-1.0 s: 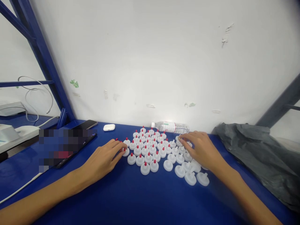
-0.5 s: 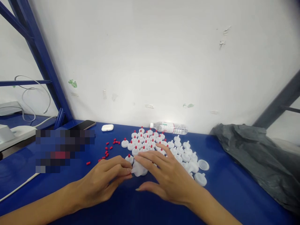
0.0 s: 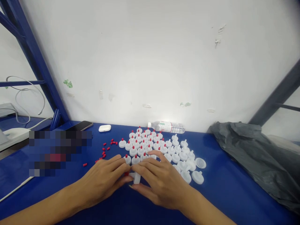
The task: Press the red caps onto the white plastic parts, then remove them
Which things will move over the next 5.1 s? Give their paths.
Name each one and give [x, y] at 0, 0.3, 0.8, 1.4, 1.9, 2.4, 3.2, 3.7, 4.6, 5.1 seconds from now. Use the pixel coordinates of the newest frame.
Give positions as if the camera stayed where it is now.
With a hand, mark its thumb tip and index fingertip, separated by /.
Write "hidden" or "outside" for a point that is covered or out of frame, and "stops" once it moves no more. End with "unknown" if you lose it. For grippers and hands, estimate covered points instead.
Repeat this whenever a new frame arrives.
white plastic nozzle part: [136, 178] [135, 180] [196, 130] [192, 145] hidden hidden hidden hidden hidden hidden
white plastic nozzle part: [127, 160] [127, 160] [127, 160] [127, 160] [127, 158] [139, 177] [195, 131] [190, 143] hidden hidden
white plastic nozzle part: [150, 167] [150, 167] [150, 167] [150, 167] [150, 167] [150, 167] [150, 167] [150, 167] [149, 165] [145, 184]
small red cap: [123, 165] [120, 162] [116, 158] hidden hidden hidden hidden hidden hidden hidden
small red cap: [127, 156] [127, 156] [127, 156] [127, 156] [125, 157] [127, 160] [131, 164] hidden hidden hidden
small red cap: [151, 161] [151, 161] [151, 161] [151, 161] [151, 161] [151, 161] [151, 161] [151, 161] [151, 163] [136, 183]
left hand: [129, 176]/[128, 175] [128, 176]/[125, 186] [117, 146]/[115, 150] [120, 155]/[120, 157] [123, 159]/[128, 159] [128, 178]/[135, 175] [125, 159]/[127, 161] [127, 167]/[134, 165] [118, 155]/[118, 157] [128, 185]/[127, 181]
right hand: [132, 185]/[132, 171] [133, 183]/[131, 174] [192, 130]/[191, 127] [192, 140]/[196, 147] [175, 138]/[174, 139] [135, 185]/[135, 172] [191, 132]/[190, 131] [190, 139]/[192, 141] [153, 163]/[151, 163] [134, 196]/[139, 180]

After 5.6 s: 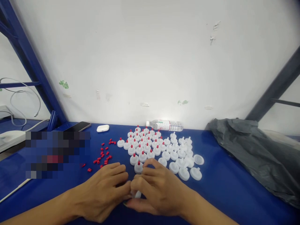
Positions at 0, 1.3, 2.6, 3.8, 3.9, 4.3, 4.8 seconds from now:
white plastic nozzle part: [139, 167] [139, 167] [136, 172] [186, 134] [185, 136] [185, 136] [199, 146]
small red cap: [139, 162] [139, 162] [129, 174] hidden hidden hidden hidden
left hand: [125, 190]/[127, 198] [119, 160]/[121, 162] [127, 177]/[129, 179] [121, 158]/[114, 172] [122, 160]/[115, 172] [122, 161]/[118, 171] [125, 164]/[129, 166]
right hand: [124, 204]/[133, 194] [199, 159]/[194, 154] [136, 190]/[134, 163] [182, 133]/[182, 134] [184, 133]/[184, 138] [183, 135]/[183, 137] [196, 143]/[197, 144]

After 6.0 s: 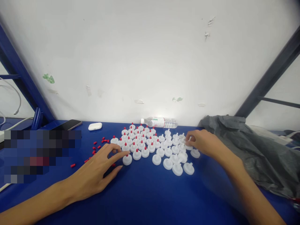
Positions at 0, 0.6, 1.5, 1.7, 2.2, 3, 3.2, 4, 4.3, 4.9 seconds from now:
white plastic nozzle part: [127, 159] [128, 167] [169, 133] [174, 137] hidden hidden hidden hidden hidden hidden
small red cap: [127, 154] [120, 170] [110, 171] hidden hidden hidden hidden hidden hidden hidden
left hand: [118, 165]/[130, 154] [118, 171]/[119, 174] [111, 157]/[106, 169] [117, 162]/[118, 163] [115, 164]/[120, 165] [114, 162]/[121, 164] stops
right hand: [189, 142]/[188, 143] [153, 154]/[150, 141] [165, 137]/[162, 132] [172, 131]/[172, 131] [176, 133]/[178, 134] [177, 131]/[175, 130] [169, 131]/[166, 130] [159, 129]/[160, 133] [157, 132]/[158, 133] [162, 131]/[163, 132]

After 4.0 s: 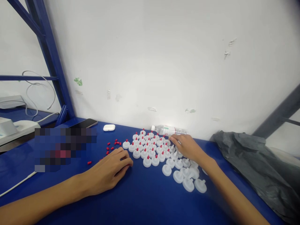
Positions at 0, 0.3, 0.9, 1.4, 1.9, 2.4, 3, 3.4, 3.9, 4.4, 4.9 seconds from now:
white plastic nozzle part: [147, 162] [147, 162] [147, 162] [147, 162] [147, 162] [146, 163] [137, 167] [135, 170] [138, 170] [180, 135] [172, 146]
small red cap: [148, 157] [148, 157] [148, 157] [148, 157] [148, 157] [146, 158] [138, 163] [129, 169] [133, 170] [137, 171] hidden
left hand: [127, 165]/[133, 169] [127, 165]/[132, 169] [127, 165]/[133, 169] [127, 164]/[133, 169] [126, 164]/[133, 168] [127, 163]/[133, 166] [128, 167]/[134, 168] [131, 171]/[131, 170] [131, 166]/[125, 179] [132, 167]/[132, 170] [133, 170]/[134, 172]
right hand: [171, 138]/[171, 143] [168, 141]/[169, 142] [173, 141]/[174, 141] [173, 143]/[172, 143] [171, 140]/[171, 143] [148, 163]/[148, 161] [136, 172]/[137, 167] [134, 176]/[131, 165] [135, 174]/[133, 163] [179, 137]/[178, 132] [172, 143]/[171, 145]

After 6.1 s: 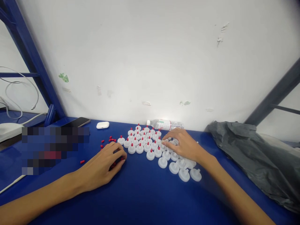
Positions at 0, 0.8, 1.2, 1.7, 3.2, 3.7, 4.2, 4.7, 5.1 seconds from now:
white plastic nozzle part: [164, 146] [144, 165] [136, 180] [167, 137] hidden hidden hidden hidden hidden
white plastic nozzle part: [158, 153] [158, 153] [158, 153] [158, 153] [150, 155] [136, 174] [136, 175] [169, 138] [162, 147]
small red cap: [159, 148] [159, 148] [159, 148] [159, 148] [144, 155] [136, 158] [127, 161] hidden hidden
left hand: [123, 160]/[125, 162] [127, 172]/[131, 165] [122, 182]/[120, 193] [127, 167]/[132, 167] [125, 166]/[130, 163] [128, 174]/[130, 180] [128, 175]/[127, 187] [125, 165]/[125, 171] [127, 169]/[132, 170]
right hand: [163, 141]/[164, 142] [131, 177]/[137, 161] [117, 200]/[128, 175] [163, 136]/[164, 137] [148, 157]/[146, 155] [126, 185]/[132, 172] [126, 183]/[129, 173] [166, 138]/[165, 137] [159, 147]/[160, 148]

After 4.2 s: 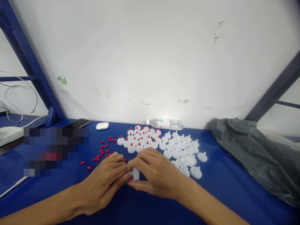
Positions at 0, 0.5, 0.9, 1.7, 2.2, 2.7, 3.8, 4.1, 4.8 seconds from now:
white plastic nozzle part: [135, 174] [167, 137] [161, 145] hidden hidden hidden hidden hidden hidden
white plastic nozzle part: [150, 154] [150, 154] [150, 154] [149, 151] [132, 174] [131, 175] [138, 151] [155, 139] [148, 156]
small red cap: [150, 149] [150, 149] [150, 149] [150, 149] [127, 176] hidden [127, 166] [127, 166] hidden
left hand: [127, 174]/[126, 186] [124, 164]/[124, 170] [126, 168]/[131, 169] [124, 165]/[131, 164] [128, 179]/[124, 181] [124, 172]/[125, 180] [104, 147]/[95, 167] [122, 155]/[121, 163] [117, 153]/[119, 155]
right hand: [125, 182]/[128, 173] [164, 137]/[164, 135] [158, 146]/[159, 146] [151, 151]/[149, 151] [130, 175]/[128, 172] [126, 184]/[126, 171] [147, 154]/[141, 156] [157, 142]/[152, 137] [148, 159]/[143, 158]

